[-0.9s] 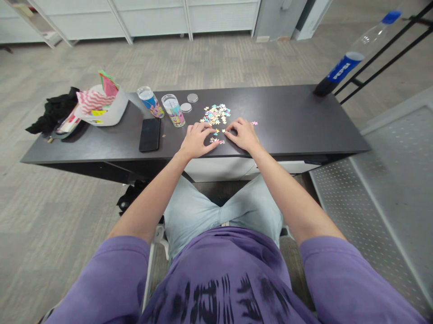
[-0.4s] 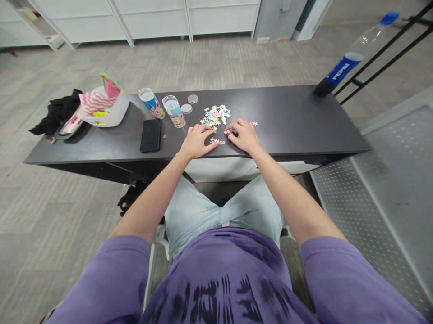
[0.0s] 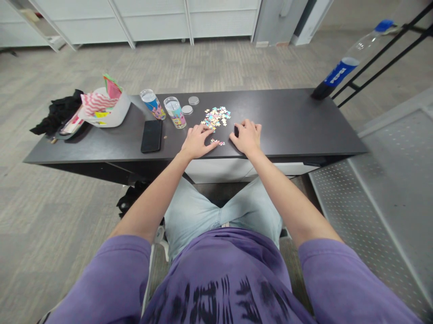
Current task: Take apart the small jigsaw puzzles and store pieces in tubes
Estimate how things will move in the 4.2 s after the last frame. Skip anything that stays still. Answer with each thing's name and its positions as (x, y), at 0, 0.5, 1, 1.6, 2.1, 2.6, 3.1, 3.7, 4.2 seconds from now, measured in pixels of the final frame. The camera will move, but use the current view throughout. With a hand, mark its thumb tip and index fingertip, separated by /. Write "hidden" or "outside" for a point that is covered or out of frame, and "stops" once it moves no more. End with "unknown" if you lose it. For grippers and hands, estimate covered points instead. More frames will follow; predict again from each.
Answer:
pink and white puzzle piece: (236, 128) (248, 121) stops
pale puzzle piece: hidden hidden (224, 128) (244, 121) (243, 122) hidden hidden hidden hidden
right hand: (232, 132)/(231, 128) (228, 135)/(225, 125) (230, 134)/(225, 125) (234, 133)/(236, 124) (223, 141)/(217, 140) (227, 132)/(229, 124) (230, 132)/(229, 132) (232, 132)/(230, 132) (236, 132)/(231, 131)

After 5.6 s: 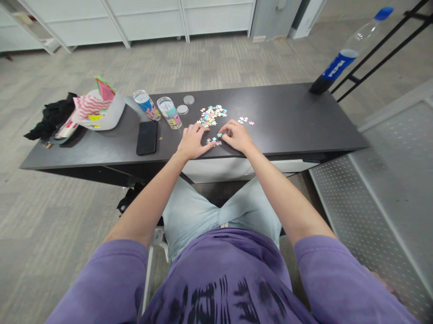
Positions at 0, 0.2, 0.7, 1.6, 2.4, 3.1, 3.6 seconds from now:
pink patterned puzzle piece: hidden hidden hidden (220, 131) (242, 118) hidden hidden
right hand: (225, 136)/(218, 135) (224, 134)/(219, 134) (221, 135)/(219, 138) (221, 132)/(219, 132) (229, 130)/(230, 123) (216, 126)/(214, 126) (223, 127)/(217, 126)

